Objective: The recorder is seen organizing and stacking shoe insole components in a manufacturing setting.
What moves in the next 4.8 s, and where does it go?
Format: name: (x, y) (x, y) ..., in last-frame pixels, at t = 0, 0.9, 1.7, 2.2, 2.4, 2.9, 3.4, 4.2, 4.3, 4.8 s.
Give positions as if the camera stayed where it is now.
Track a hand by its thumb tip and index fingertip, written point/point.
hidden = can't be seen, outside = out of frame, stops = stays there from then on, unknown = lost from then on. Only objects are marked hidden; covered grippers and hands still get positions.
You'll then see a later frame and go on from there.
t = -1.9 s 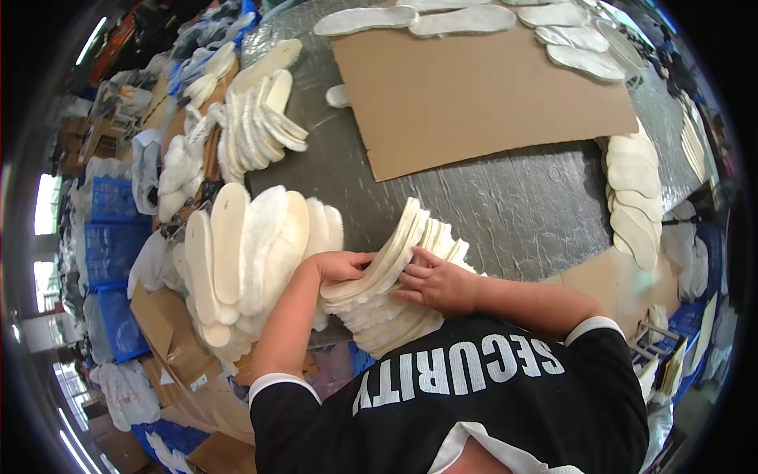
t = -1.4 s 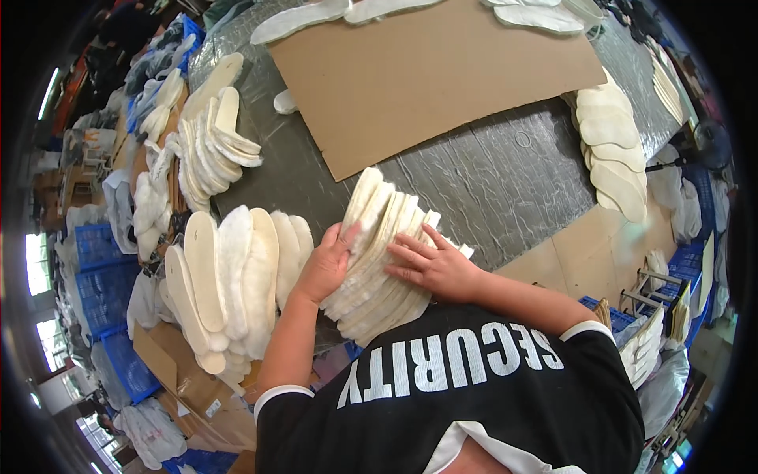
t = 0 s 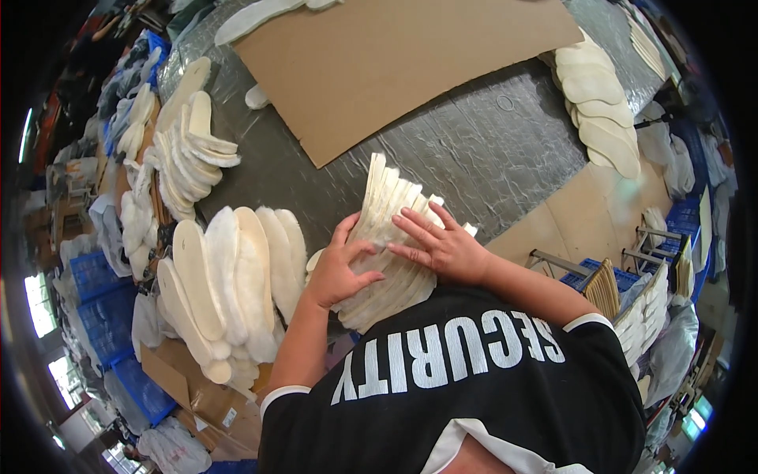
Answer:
bundle of white fleece insoles: (388, 251) (391, 245) (391, 234) (387, 228) (386, 225) (383, 238) (433, 229) (423, 212) (417, 214) (417, 232)
thin rubber band: (506, 103) (506, 103) (506, 103) (506, 103) (506, 103) (506, 103) (506, 103) (427, 109) (373, 140) (403, 177)
left hand: (381, 274)/(369, 246) (326, 230)/(320, 217) (313, 241)/(309, 235) (291, 275)/(298, 248) (303, 255)/(298, 241) (369, 185)/(378, 174) (438, 177)/(449, 166) (396, 114)/(396, 114) (339, 152)/(335, 146) (405, 200)/(396, 162)
right hand: (424, 261)/(388, 244) (377, 163)/(355, 146) (427, 158)/(398, 143) (475, 236)/(446, 193) (464, 239)/(446, 179) (401, 246)/(372, 222) (466, 234)/(433, 194) (443, 221)/(417, 184) (444, 222)/(415, 183) (460, 222)/(417, 197)

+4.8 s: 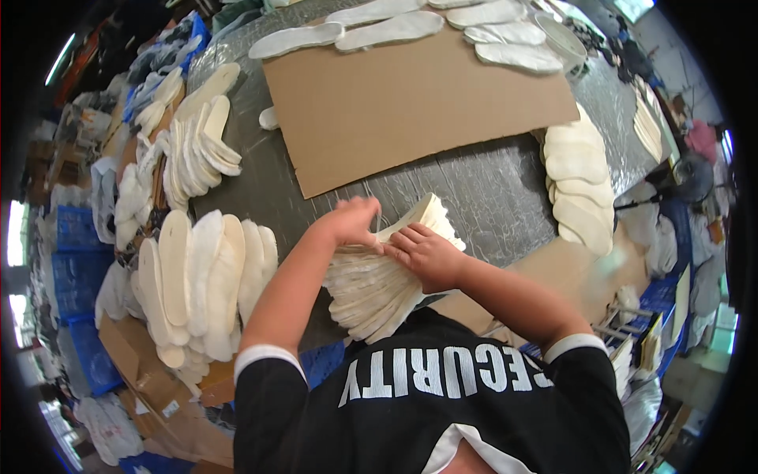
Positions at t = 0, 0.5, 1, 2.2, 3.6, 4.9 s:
bundle of white fleece insoles: (379, 275) (378, 281) (376, 281) (359, 263) stops
thin rubber band: (377, 223) (343, 245) (306, 270) (334, 306) hidden hidden
left hand: (375, 244)/(375, 208) (383, 261)/(393, 244) (302, 273)/(310, 270) (336, 304)/(341, 317) (374, 306)/(375, 321) (378, 293)/(364, 306)
right hand: (420, 274)/(384, 244) (428, 278)/(387, 253) (428, 280)/(387, 248) (401, 261)/(370, 213) (390, 260)/(364, 210) (386, 258)/(365, 204)

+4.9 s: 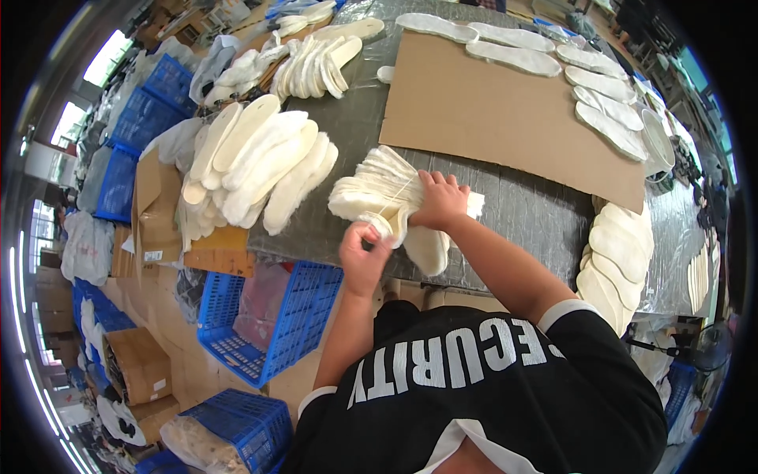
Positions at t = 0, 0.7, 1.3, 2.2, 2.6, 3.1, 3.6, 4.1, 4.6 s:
bundle of white fleece insoles: (391, 201) (391, 198) (412, 223) (365, 175) (296, 48) (309, 58) (304, 55) stops
stack of white fleece insoles: hidden hidden hidden hidden hidden (250, 137) (250, 137) (284, 134) (372, 208)
left hand: (391, 240)/(373, 243) (407, 245)/(406, 249) (409, 199)/(395, 181) (345, 181)/(341, 160) (280, 42)/(280, 36) (293, 59)/(294, 55) (242, 108)/(240, 96) (262, 168)/(260, 150) (249, 161)/(243, 151)
right hand: (415, 224)/(424, 172) (413, 225)/(423, 173) (427, 256)/(417, 213) (381, 211)/(412, 163) (311, 49)/(332, 34) (323, 54)/(336, 52) (336, 127)/(348, 120) (308, 156)/(305, 158) (377, 191)/(379, 190)

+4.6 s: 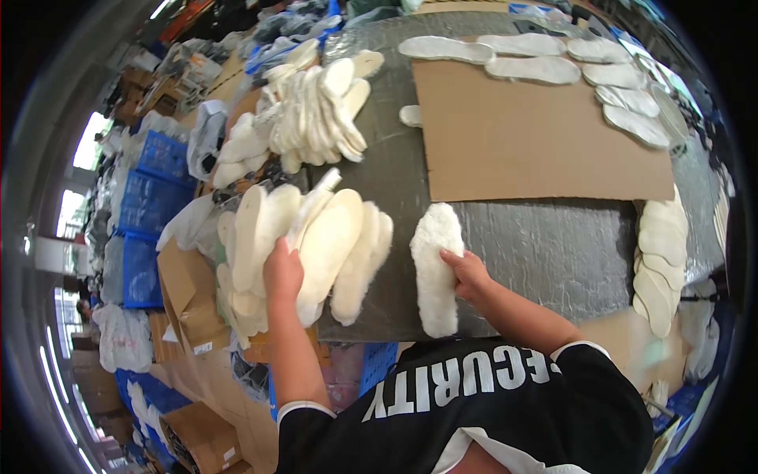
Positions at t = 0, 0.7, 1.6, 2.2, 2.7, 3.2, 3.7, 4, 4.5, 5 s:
stack of white fleece insoles: (437, 268) (451, 275) (449, 276) (437, 302) (438, 305) (446, 310) (438, 310) (430, 305) (421, 315) (444, 309)
white fleece insole: (308, 213) (452, 270) hidden hidden hidden hidden hidden hidden hidden hidden
pair of cream fleece insoles: (329, 249) (329, 249) (329, 249) (322, 239) (335, 242) (430, 297) (409, 281) (417, 293) hidden hidden
pair of fluffy white insoles: (361, 261) (361, 261) (361, 261) (361, 261) (361, 261) (361, 261) (361, 261) (361, 261) (362, 250) (407, 299)
left hand: (295, 251)/(284, 240) (438, 291)/(445, 270) (440, 311)/(440, 272) (310, 268)/(287, 249) (336, 270)/(312, 234) (416, 315)/(426, 296) (399, 288)/(407, 263) (405, 295)/(408, 285) (366, 282)/(353, 246) (399, 310)/(412, 284)
right hand: (440, 251)/(438, 246) (457, 253)/(440, 257) (460, 272)/(463, 244) (448, 299)/(443, 295) (451, 306)/(447, 303) (447, 320)/(442, 316) (446, 325)/(435, 319) (431, 307)/(423, 301) (434, 314)/(430, 311) (438, 323)/(428, 317)

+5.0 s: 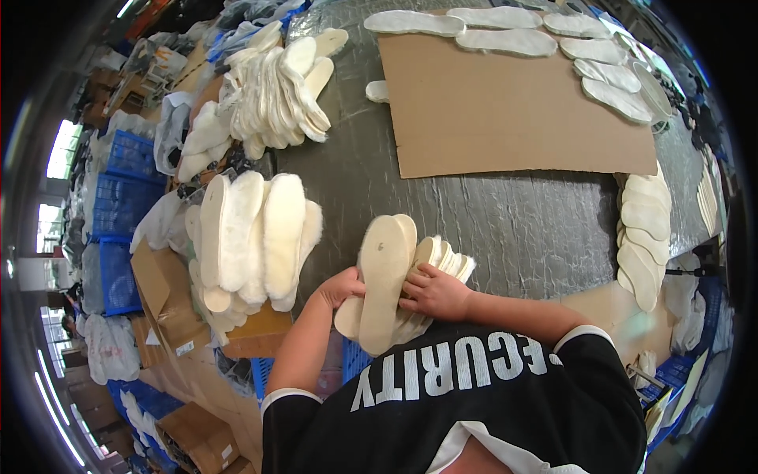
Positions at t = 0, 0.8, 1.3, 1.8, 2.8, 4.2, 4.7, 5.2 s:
stack of white fleece insoles: (420, 290) (400, 288) (390, 287) (395, 288) (397, 289) (393, 280) (392, 278) (390, 275)
pair of cream fleece insoles: (283, 237) (283, 237) (283, 237) (315, 244) (364, 242) (371, 253) (370, 247) hidden
left hand: (374, 293)/(386, 265) (367, 276)/(365, 258) (345, 273)/(329, 256) (315, 274)/(295, 243) (346, 278)/(344, 255) (372, 272)/(368, 243) (364, 271)/(367, 245) (381, 286)/(380, 265)
right hand: (415, 305)/(405, 299) (406, 293)/(378, 286) (397, 288)/(370, 280) (400, 293)/(375, 284) (401, 297)/(380, 291) (406, 297)/(382, 285) (411, 290)/(388, 271) (419, 284)/(398, 262)

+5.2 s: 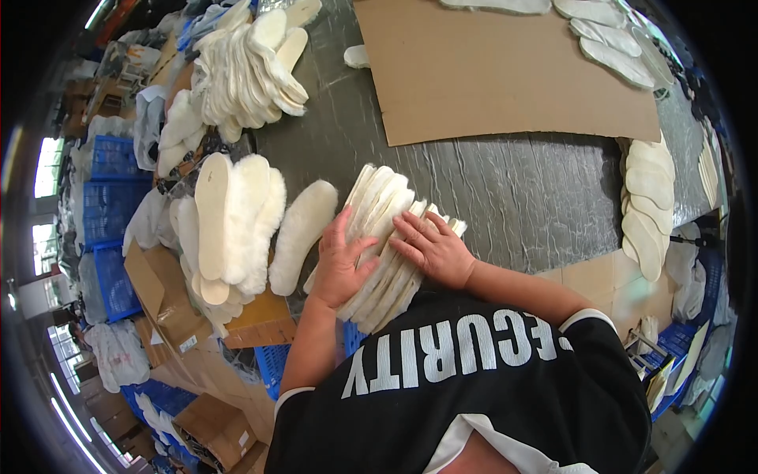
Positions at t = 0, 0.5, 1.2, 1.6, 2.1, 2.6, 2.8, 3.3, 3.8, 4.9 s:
stack of white fleece insoles: (385, 251) (387, 261) (381, 259) (381, 261) (382, 256) (375, 256) (375, 257) (379, 256) (380, 248) (368, 244)
single white fleece insole: (302, 235) (302, 235) (311, 211) (319, 212) (348, 230) hidden hidden hidden hidden hidden
cream insole pair with size stamp: (213, 217) (213, 217) (213, 217) (213, 217) (213, 217) (212, 207) (223, 196) (345, 226) (333, 223) (345, 201)
left hand: (376, 264)/(373, 241) (385, 275)/(363, 222) (306, 233)/(303, 216) (310, 228)/(307, 219) (349, 240)/(358, 233) (224, 222)/(198, 204) (229, 226)/(207, 203) (345, 245)/(346, 221) (268, 276)/(301, 261) (346, 231)/(338, 220)
right hand: (416, 258)/(392, 237) (397, 261)/(364, 245) (399, 257)/(364, 243) (398, 258)/(362, 243) (403, 261)/(359, 249) (404, 259)/(357, 243) (403, 259)/(357, 245) (409, 264)/(365, 249) (425, 175)/(406, 149) (438, 278)/(387, 248)

